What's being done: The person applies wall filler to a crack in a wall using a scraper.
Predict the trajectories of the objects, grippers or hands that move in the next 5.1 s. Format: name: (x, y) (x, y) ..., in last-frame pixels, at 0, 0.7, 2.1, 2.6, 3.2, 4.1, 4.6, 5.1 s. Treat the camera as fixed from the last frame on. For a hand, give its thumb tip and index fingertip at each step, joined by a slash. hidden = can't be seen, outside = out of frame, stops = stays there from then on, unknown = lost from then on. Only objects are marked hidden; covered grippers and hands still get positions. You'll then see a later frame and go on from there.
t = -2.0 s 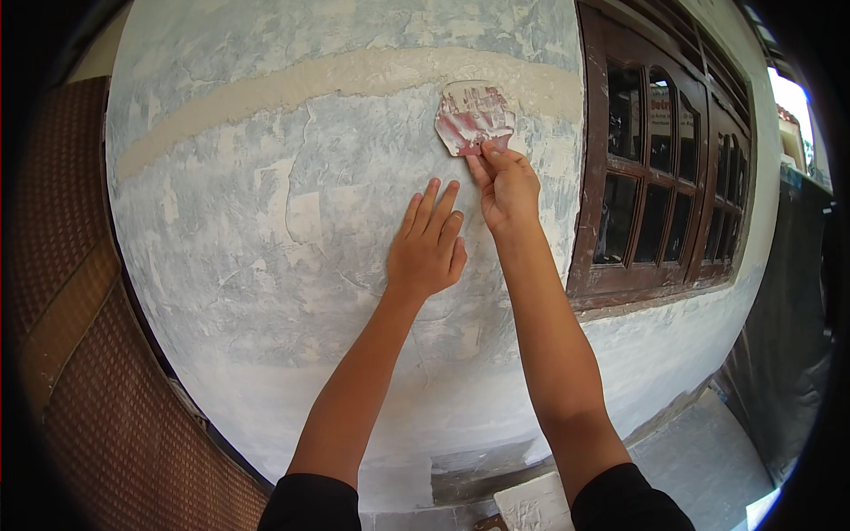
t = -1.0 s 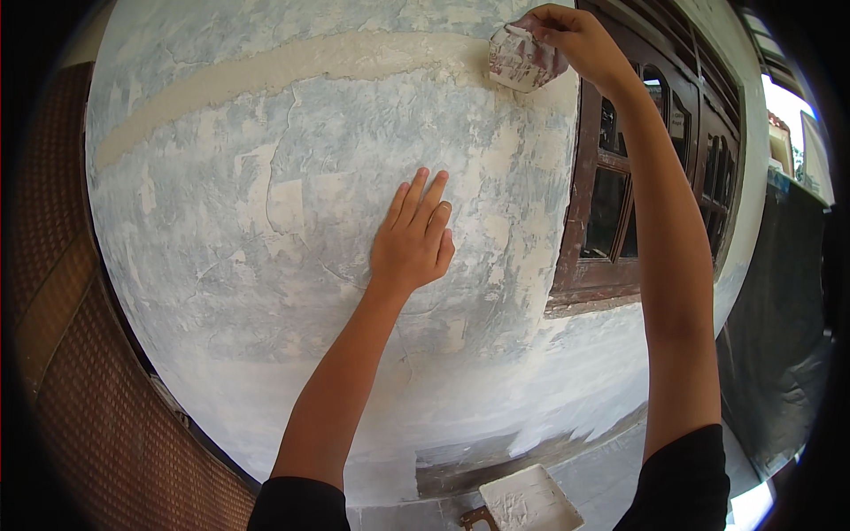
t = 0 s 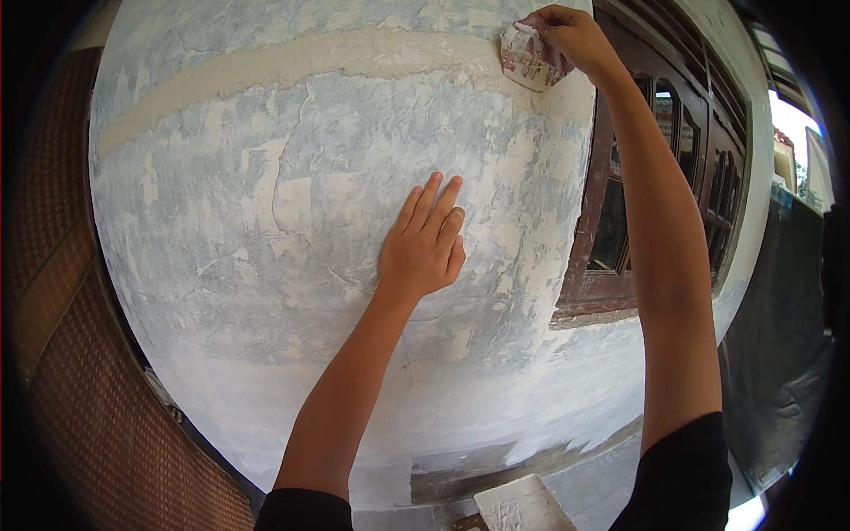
red plastic filler scraper: (534, 56) (555, 79) (546, 94) (553, 68) (513, 50) stops
right hand: (540, 24)/(532, 27) (563, 46)/(557, 45) (576, 72)/(571, 77) (567, 42)/(557, 37) (510, 20)/(501, 20) (513, 16)/(503, 18) (513, 13)/(500, 15) (511, 13)/(497, 14)

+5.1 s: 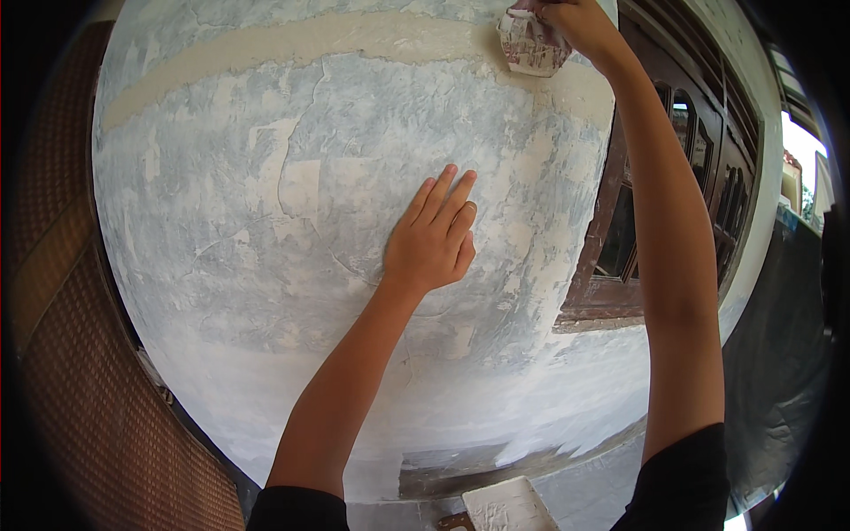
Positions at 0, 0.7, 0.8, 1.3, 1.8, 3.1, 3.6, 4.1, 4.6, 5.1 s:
red plastic filler scraper: (534, 41) (550, 40) (543, 51) (564, 74) (562, 99) (558, 129) (583, 133) (570, 118) (567, 81) (563, 75)
right hand: (536, 9)/(521, 9) (559, 12)/(548, 14) (551, 19)/(541, 21) (594, 52)/(582, 47) (595, 90)/(586, 85) (592, 131)/(589, 127) (609, 136)/(606, 132) (603, 116)/(596, 109) (582, 51)/(573, 45) (566, 45)/(562, 41)

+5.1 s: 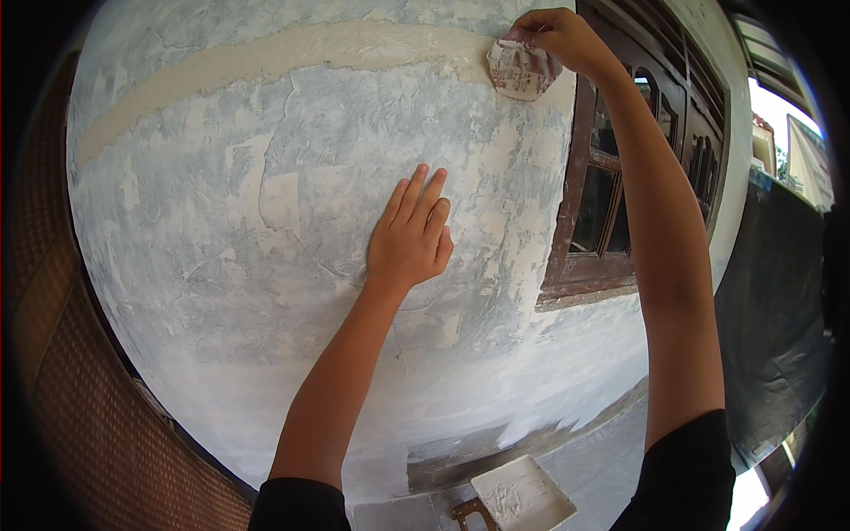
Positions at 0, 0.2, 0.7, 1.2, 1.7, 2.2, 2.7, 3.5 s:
red plastic filler scraper: (523, 66) (531, 57) (523, 66) (558, 61) (552, 106) (535, 104) (548, 99) (551, 101)
right hand: (525, 37)/(520, 33) (532, 31)/(527, 29) (526, 37)/(522, 33) (573, 39)/(560, 33) (577, 97)/(569, 92) (567, 95)/(559, 89) (576, 90)/(567, 82) (575, 93)/(567, 87)

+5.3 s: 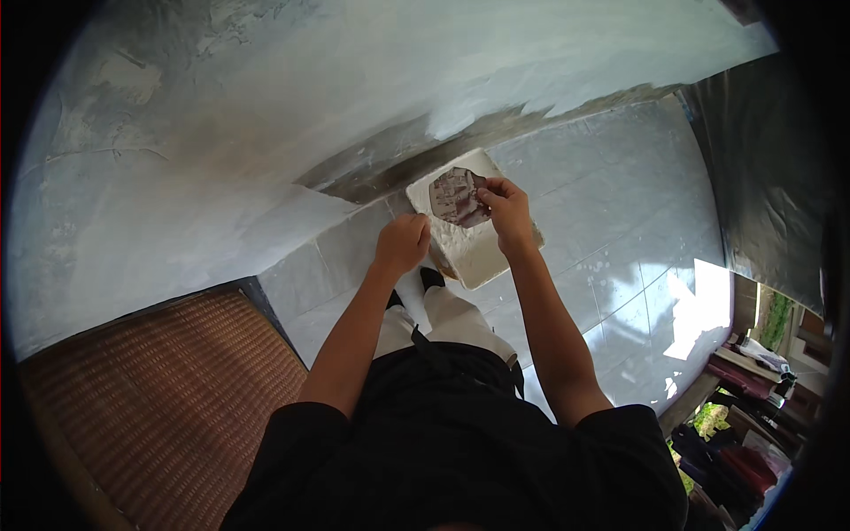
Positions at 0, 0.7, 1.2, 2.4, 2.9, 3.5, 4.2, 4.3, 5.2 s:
red plastic filler scraper: (460, 198) (459, 227) (441, 198) (456, 205) (461, 194) (455, 118) hidden hidden hidden
left hand: (426, 228)/(423, 228) (416, 285)/(413, 277) (424, 257)/(417, 240) (421, 259)/(410, 242) (419, 233)/(409, 212) (385, 171)/(372, 143) unknown
right hand: (477, 190)/(476, 183) (470, 220)/(469, 217) (449, 190)/(451, 192) (467, 198)/(465, 194) (479, 197)/(478, 191) (474, 144)/(486, 138) unknown

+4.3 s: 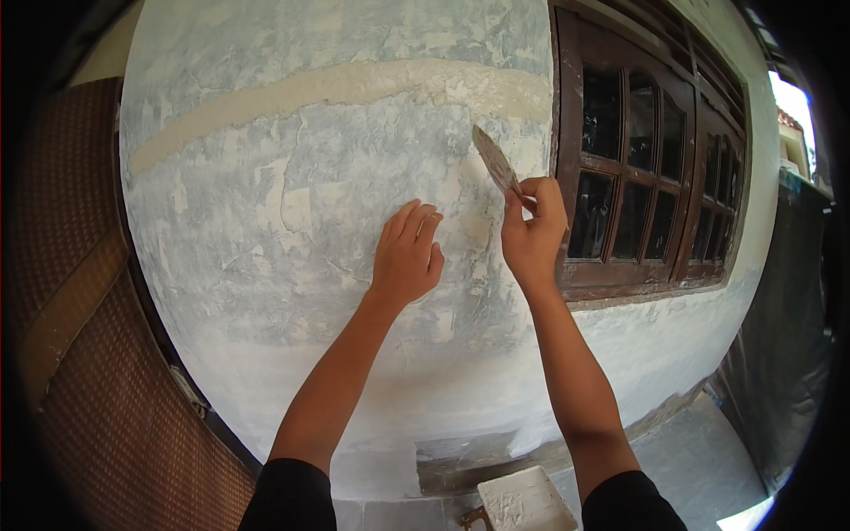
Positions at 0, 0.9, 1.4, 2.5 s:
red plastic filler scraper: (497, 163) (455, 129) (453, 147) (469, 61)
left hand: (432, 245)/(438, 219) (425, 224)/(425, 195) (425, 224)/(424, 198) (425, 225)/(424, 203)
right hand: (510, 194)/(517, 194) (444, 163)/(446, 166) (437, 185)/(441, 186) (464, 32)/(459, 31)

